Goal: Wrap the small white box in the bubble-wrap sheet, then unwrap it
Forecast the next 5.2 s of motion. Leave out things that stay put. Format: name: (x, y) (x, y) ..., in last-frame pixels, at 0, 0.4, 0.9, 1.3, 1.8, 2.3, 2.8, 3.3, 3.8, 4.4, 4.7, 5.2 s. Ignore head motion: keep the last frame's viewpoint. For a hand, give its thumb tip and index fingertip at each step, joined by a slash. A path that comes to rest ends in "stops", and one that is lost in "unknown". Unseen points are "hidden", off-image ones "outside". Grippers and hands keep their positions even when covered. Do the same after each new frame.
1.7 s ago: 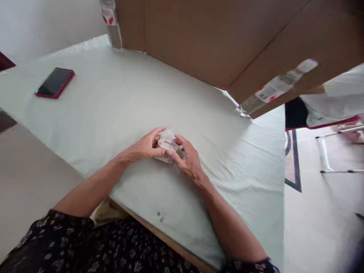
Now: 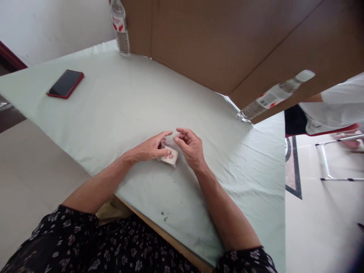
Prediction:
small white box with red logo: (169, 156) (169, 155) (169, 153) (171, 152) (171, 148) (170, 148) (172, 147) stops
bubble-wrap sheet: (169, 152) (169, 154) (168, 153) (170, 153) (170, 149) (168, 149) (170, 148) (172, 145) (171, 144) stops
left hand: (172, 152)/(172, 132) (172, 148)/(173, 147) (169, 150)/(172, 147) (168, 149)/(172, 147) (166, 143)/(168, 132) (161, 133)/(161, 130) (159, 130)/(160, 128) (161, 140)/(159, 131) (163, 143)/(159, 133) (162, 142)/(160, 134) (161, 141)/(159, 134) (122, 123)/(126, 122)
right hand: (174, 138)/(175, 130) (175, 147)/(171, 145) (175, 158)/(168, 155) (168, 161)/(178, 136) (168, 159)/(179, 136) (166, 158)/(177, 133) (169, 155)/(176, 134) stops

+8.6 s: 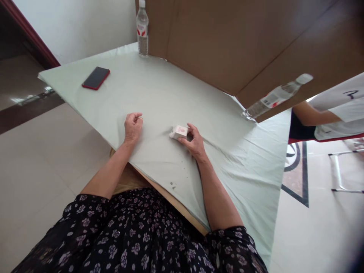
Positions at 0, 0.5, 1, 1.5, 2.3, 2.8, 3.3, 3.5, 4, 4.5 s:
small white box with red logo: (181, 132) (182, 132) (180, 132) (180, 133) (183, 131) (184, 126) (178, 123) (179, 126) (180, 127) (178, 128)
left hand: (140, 120)/(142, 116) (140, 120)/(142, 116) (140, 120)/(142, 116) (141, 120)/(142, 116) (177, 138)/(177, 122) (174, 139)/(180, 120) (174, 137)/(178, 119) (179, 134)/(178, 119) (181, 137)/(180, 117) (178, 122)/(180, 124)
right hand: (178, 139)/(186, 124) (178, 139)/(186, 124) (178, 139)/(185, 124) (178, 139)/(185, 124) (180, 142)/(187, 124) (185, 136)/(185, 125) (182, 128)/(180, 133) (184, 125)/(181, 127) (192, 105)/(190, 110) (182, 121)/(187, 125)

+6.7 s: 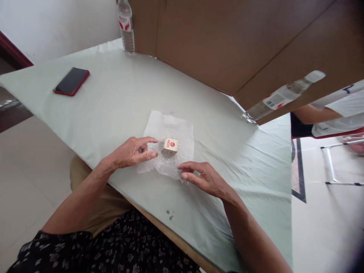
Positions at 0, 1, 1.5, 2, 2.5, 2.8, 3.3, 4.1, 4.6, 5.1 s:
small white box with red logo: (170, 146) (208, 141) (208, 141) (206, 141) (207, 141) (206, 141) (207, 141) (168, 145) stops
left hand: (157, 152)/(160, 143) (159, 159)/(158, 139) (158, 159)/(159, 141) (158, 159)/(158, 141) (158, 158)/(159, 141) (158, 158)/(159, 139) (158, 159)/(158, 137) (153, 154)/(155, 135) (152, 154)/(155, 135) (147, 176)/(155, 160)
right hand: (182, 172)/(179, 168) (205, 149)/(217, 135) (213, 145)/(218, 136) (214, 146)/(217, 137) (213, 146)/(217, 137) (213, 146)/(217, 137) (211, 146)/(216, 136) (168, 152)/(166, 139) (167, 152)/(164, 137) (172, 178)/(168, 163)

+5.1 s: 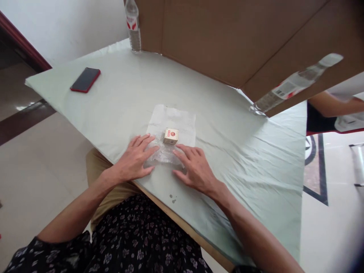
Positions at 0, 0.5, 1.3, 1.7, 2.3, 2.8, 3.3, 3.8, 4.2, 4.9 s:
bubble-wrap sheet: (171, 135) (174, 124) (176, 125) (176, 123) (173, 125) (174, 124) (181, 123) (184, 131) (181, 129) (177, 125)
left hand: (152, 163)/(160, 149) (165, 141)/(166, 138) (173, 133)/(170, 135) (171, 133)/(169, 133) (151, 133)/(149, 127) (156, 131)/(154, 130) (167, 129)/(163, 129) (170, 137)/(174, 137) (173, 141)/(175, 137) (172, 141)/(176, 141)
right hand: (175, 166)/(172, 151) (184, 137)/(184, 141) (183, 133)/(184, 136) (176, 141)/(171, 139) (171, 138)/(167, 137) (167, 138)/(166, 139) (170, 142)/(168, 136) (198, 148)/(199, 140) (186, 137)/(196, 127) (179, 133)/(186, 120)

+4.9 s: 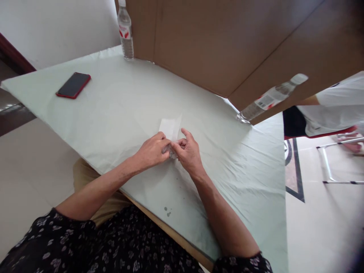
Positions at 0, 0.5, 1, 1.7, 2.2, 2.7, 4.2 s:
bubble-wrap sheet: (170, 133) (168, 132) (169, 131) (168, 134) (169, 135) (168, 134) (165, 152)
left hand: (166, 150)/(169, 149) (168, 150)/(170, 134) (167, 149)/(169, 144) (169, 146)/(173, 146) (171, 145)/(174, 145) (170, 146)/(174, 146) (156, 158)/(163, 150)
right hand: (172, 142)/(179, 128) (173, 152)/(169, 133) (178, 149)/(170, 134) (178, 136)/(174, 131) (169, 127)/(171, 127) (169, 126)/(170, 129) (169, 160)/(165, 152)

